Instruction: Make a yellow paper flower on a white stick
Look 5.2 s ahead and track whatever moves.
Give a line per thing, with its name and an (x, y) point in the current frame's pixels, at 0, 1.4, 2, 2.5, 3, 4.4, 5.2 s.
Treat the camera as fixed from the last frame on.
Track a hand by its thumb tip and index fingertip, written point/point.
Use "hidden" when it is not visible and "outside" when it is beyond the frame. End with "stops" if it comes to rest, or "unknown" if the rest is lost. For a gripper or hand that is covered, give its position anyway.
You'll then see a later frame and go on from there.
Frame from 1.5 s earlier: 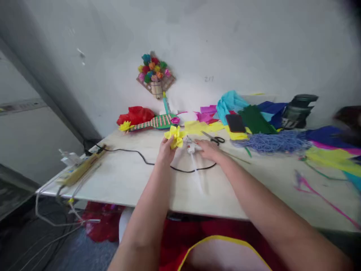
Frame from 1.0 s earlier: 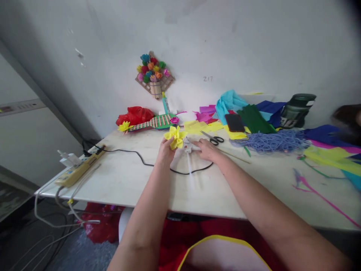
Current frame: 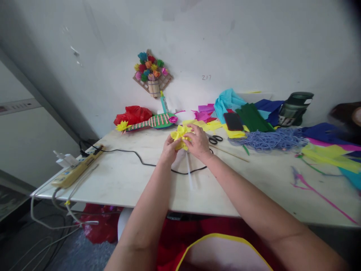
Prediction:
yellow paper flower: (182, 137) (182, 137) (183, 137) (185, 142) (186, 146) (185, 147) (179, 141)
left hand: (182, 139)/(180, 134) (181, 138)/(180, 134) (181, 139)/(180, 134) (179, 139)/(182, 134) (181, 139)/(185, 138) (182, 139)/(185, 139) (173, 136)/(175, 136)
right hand: (185, 139)/(183, 137) (188, 136)/(185, 136) (191, 137)/(189, 132) (195, 136)/(192, 134) (195, 137)/(193, 136) (191, 143)/(192, 144) (216, 148)/(217, 144)

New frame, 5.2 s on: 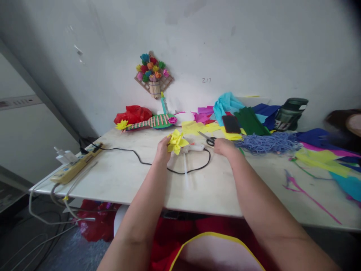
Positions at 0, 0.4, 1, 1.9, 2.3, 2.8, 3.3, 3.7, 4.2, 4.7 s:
yellow paper flower: (177, 142) (178, 142) (181, 145) (181, 146) stops
thin wooden stick: (229, 154) (215, 140) (200, 140) (199, 140) (198, 142) (197, 142) (197, 143) (197, 142) (197, 139) (207, 136)
left hand: (171, 136)/(173, 136) (172, 137)/(172, 138) (176, 139)/(176, 138) (177, 139)/(178, 139) (178, 140)/(179, 140) (179, 141)/(180, 141) (180, 141)/(181, 142) (179, 140)/(179, 141) (177, 139)/(177, 140) (180, 139)/(180, 140)
right hand: (213, 149)/(214, 146) (216, 143)/(217, 147) (201, 140)/(204, 144) (201, 141)/(202, 142) (201, 142)/(201, 142) (200, 143)/(191, 139) (198, 146)/(188, 142) (198, 144)/(189, 141) (202, 142)/(196, 139) (204, 136)/(203, 137)

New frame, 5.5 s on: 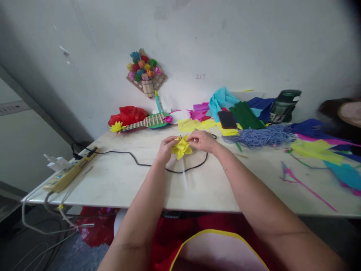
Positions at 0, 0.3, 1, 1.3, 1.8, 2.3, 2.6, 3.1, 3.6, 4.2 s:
right hand: (190, 142)/(187, 142) (191, 144)/(188, 144) (191, 142)/(190, 143) (192, 142)/(190, 144) (191, 141)/(190, 143) (191, 141)/(190, 143) (192, 141)/(190, 142) (191, 140)/(189, 140) (193, 138)/(191, 133) (192, 139)/(192, 139)

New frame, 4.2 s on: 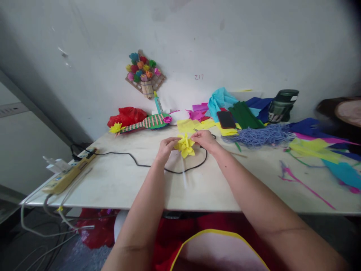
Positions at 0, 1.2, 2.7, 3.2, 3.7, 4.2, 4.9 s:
yellow paper flower: (186, 145) (187, 142) (190, 146) (189, 139) (190, 139) (191, 143) (192, 146)
right hand: (192, 140)/(192, 139) (190, 137)/(193, 139) (193, 131)/(193, 134) (195, 134)/(196, 134) (195, 133)/(196, 133) (193, 135)/(194, 135) (191, 138)/(189, 137)

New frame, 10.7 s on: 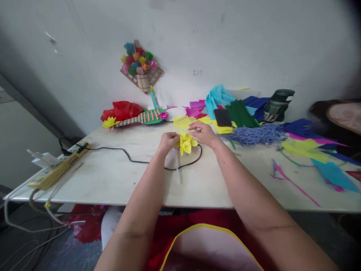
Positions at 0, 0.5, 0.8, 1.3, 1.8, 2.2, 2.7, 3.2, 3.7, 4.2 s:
thin wooden stick: (235, 154) (235, 154) (235, 154) (235, 154) (235, 154) (235, 154) (235, 154) (235, 154) (235, 154) (210, 144)
right hand: (191, 133)/(188, 131) (188, 138)/(185, 137) (187, 139)/(185, 138) (188, 140)/(186, 139) (188, 141)/(185, 139) (188, 141)/(184, 140) (188, 141)/(184, 141) (189, 141)/(184, 140) (206, 134)/(203, 134) (213, 143)/(212, 140)

